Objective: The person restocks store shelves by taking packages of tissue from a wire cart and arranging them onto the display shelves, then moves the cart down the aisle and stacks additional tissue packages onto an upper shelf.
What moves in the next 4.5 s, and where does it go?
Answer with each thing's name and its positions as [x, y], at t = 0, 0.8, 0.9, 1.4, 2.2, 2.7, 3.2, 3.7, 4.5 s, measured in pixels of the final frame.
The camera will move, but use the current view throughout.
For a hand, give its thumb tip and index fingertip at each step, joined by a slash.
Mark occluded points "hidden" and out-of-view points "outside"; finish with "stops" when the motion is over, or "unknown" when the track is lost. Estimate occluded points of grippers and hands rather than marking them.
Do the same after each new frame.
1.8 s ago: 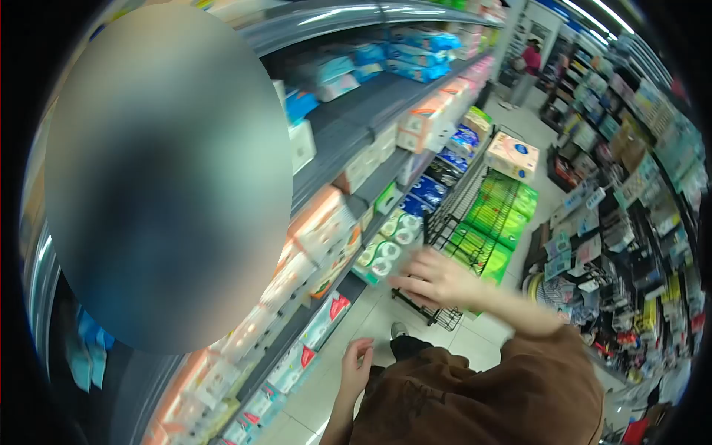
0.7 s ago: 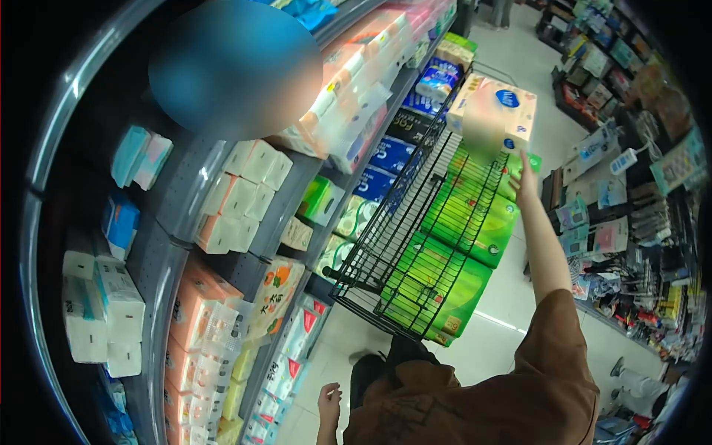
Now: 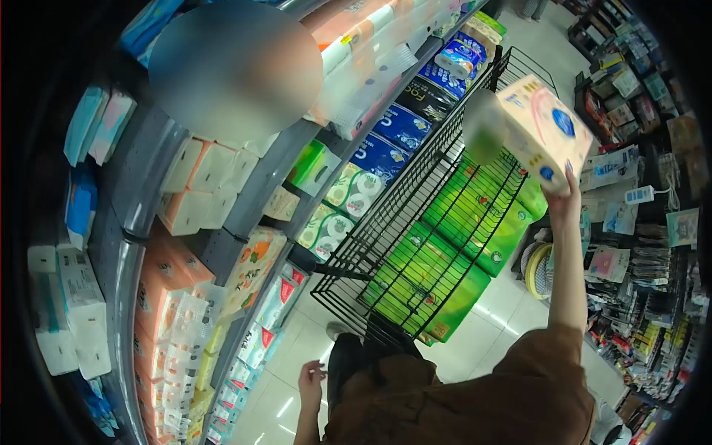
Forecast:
peach tissue pack: [542, 131] outside outside hidden hidden hidden hidden hidden hidden
black wire cart: [428, 217] [428, 217] [428, 217] [428, 217] [428, 217] [428, 217] [428, 217] [428, 217] [447, 199]
left hand: [319, 369]/[319, 363] outside/[241, 418] outside/[201, 434] outside/[201, 434] [228, 429]/[217, 420] [237, 423]/[229, 414] [281, 409]/[280, 400] [333, 411]/[337, 402] [374, 318]/[357, 302]
right hand: [569, 169]/[559, 163] outside/[441, 425] outside unknown

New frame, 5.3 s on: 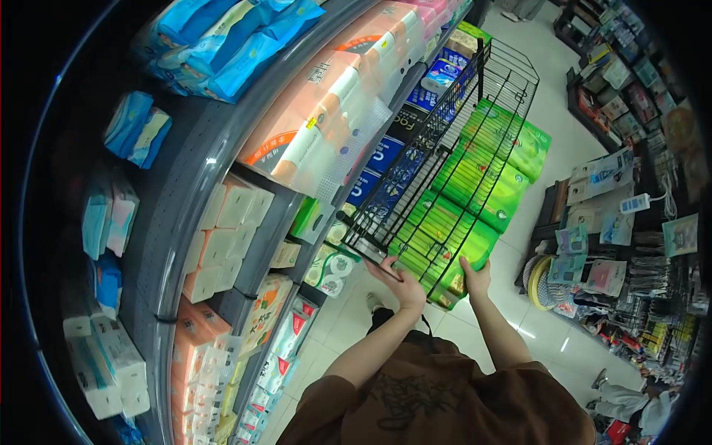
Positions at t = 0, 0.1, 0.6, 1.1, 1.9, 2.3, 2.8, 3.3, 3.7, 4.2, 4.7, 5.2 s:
black wire cart: [445, 172] [447, 160] [467, 109] [472, 103] [463, 119] [462, 127] stops
green tissue pack: [443, 243] [448, 229] [469, 178] [475, 160] [496, 164] [533, 201] [538, 204] [457, 250] [435, 285] [411, 300] [392, 260] [397, 296]
green tissue pack: [428, 243] [428, 243] [428, 243] [428, 243] [428, 243] [428, 243] [428, 243] [428, 243] [482, 181] [491, 249] [464, 337] [454, 404]
left hand: [400, 269]/[396, 258] [409, 254]/[405, 239] [441, 176]/[436, 162] [454, 139]/[447, 131] [459, 141]/[427, 131] [507, 200]/[488, 198] [518, 210]/[492, 180] [459, 295]/[437, 280] [429, 324]/[422, 315] [411, 323]/[395, 322] [430, 330]/[407, 322] [420, 356]/[398, 346]
right hand: [463, 260]/[482, 256] [467, 246]/[487, 245] [489, 187]/[500, 189] [496, 160]/[505, 163] [516, 161]/[528, 159] [569, 198]/[560, 194] [543, 177]/[531, 181] [486, 192]/[480, 197] [509, 183]/[497, 189] [535, 241]/[520, 247] [490, 300]/[482, 295] [523, 397]/[494, 409]

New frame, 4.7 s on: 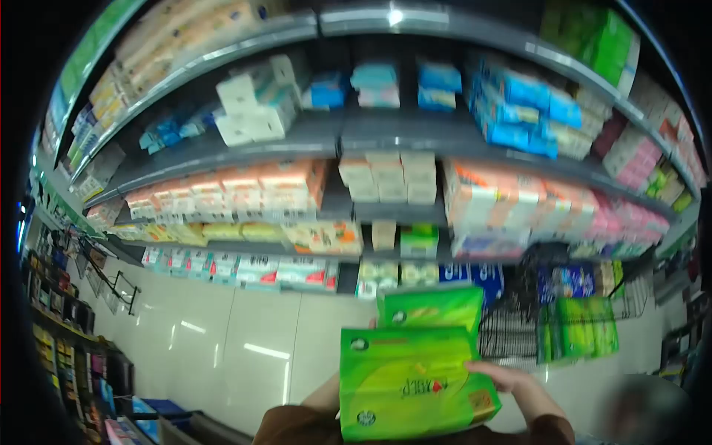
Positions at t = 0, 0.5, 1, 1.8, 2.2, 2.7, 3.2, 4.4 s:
green tissue pack: [432, 308] [403, 329] [392, 336] [356, 284] [345, 245] [315, 126] [367, 134] outside
green tissue pack: [414, 382] [380, 380] [453, 207] outside outside stops
left hand: [400, 358]/[392, 342] [375, 361]/[368, 345] [370, 353]/[351, 322] [345, 320]/[325, 312] [324, 302]/[309, 277] [288, 208]/[289, 178] [306, 195]/[295, 156] [309, 241]/[316, 231]
right hand: [465, 366]/[456, 371] [416, 432]/[402, 406] [525, 277]/[583, 216] outside [390, 50]/[355, 26] [409, 147]/[366, 141] [389, 176]/[321, 178] outside

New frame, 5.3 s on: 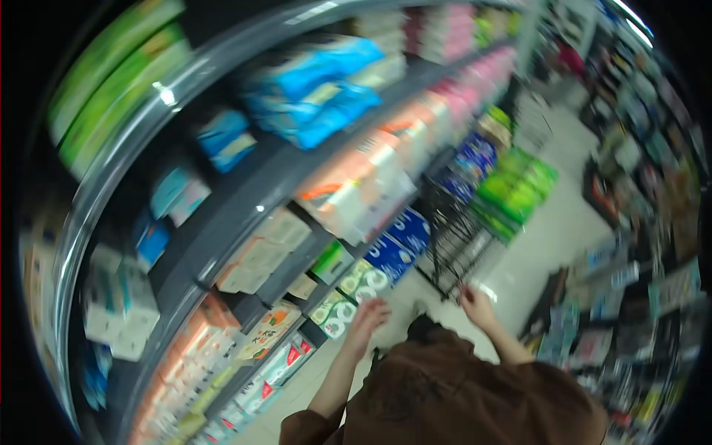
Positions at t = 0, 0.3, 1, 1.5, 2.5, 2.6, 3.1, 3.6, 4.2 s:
green tissue pack: [111, 61] [111, 61] [111, 61] [111, 61] [107, 55] [104, 46] hidden hidden hidden
green tissue pack: [128, 106] [128, 106] [128, 106] [128, 106] [125, 98] [122, 88] [120, 63] [124, 56] [123, 63]
left hand: [376, 310]/[380, 301] [399, 292]/[402, 286] [431, 291]/[430, 289] [402, 299]/[401, 295] [72, 126]/[63, 130] [63, 122]/[57, 123] unknown
right hand: [461, 296]/[460, 291] [474, 283]/[470, 278] [448, 245]/[442, 243] [420, 225]/[410, 217] [138, 40]/[167, 7] [146, 18]/outside unknown

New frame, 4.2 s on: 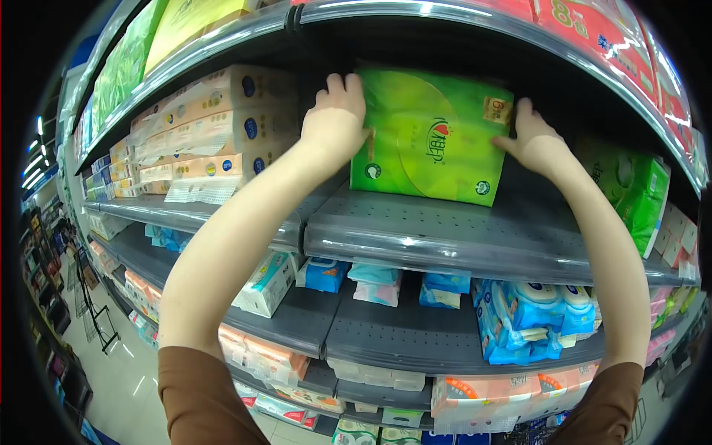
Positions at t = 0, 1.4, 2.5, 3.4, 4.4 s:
left hand: [371, 130]/[358, 92] outside outside outside outside
right hand: [487, 143]/[509, 133] outside outside outside unknown

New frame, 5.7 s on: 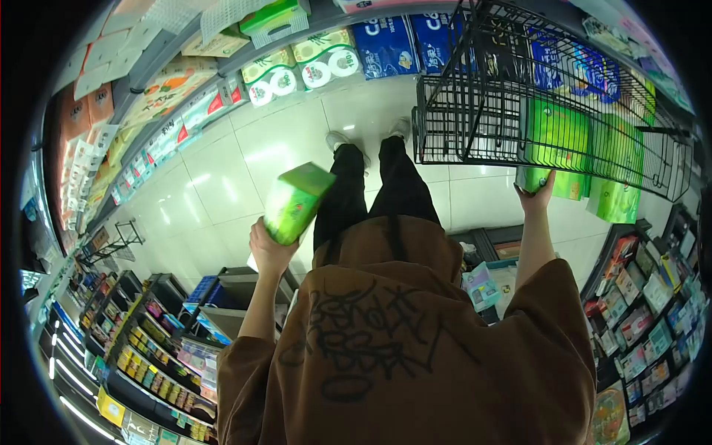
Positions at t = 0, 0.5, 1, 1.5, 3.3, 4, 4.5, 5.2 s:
green tissue pack: [296, 204] [278, 244] [279, 205] [254, 252] [200, 273] hidden hidden hidden
green tissue pack: [556, 148] [534, 186] [441, 255] [340, 270] hidden hidden hidden hidden
left hand: [294, 238]/[266, 217] [285, 251]/[255, 243] [280, 225]/[253, 207] [267, 267]/[245, 265] [220, 296]/[213, 290] [131, 349]/[101, 357] [164, 195]/[152, 171] [189, 67]/[199, 45]
right hand: [556, 172]/[542, 168] [542, 223]/[530, 208] [452, 286]/[474, 273] [369, 286]/[386, 270] [81, 352]/[66, 354] unknown

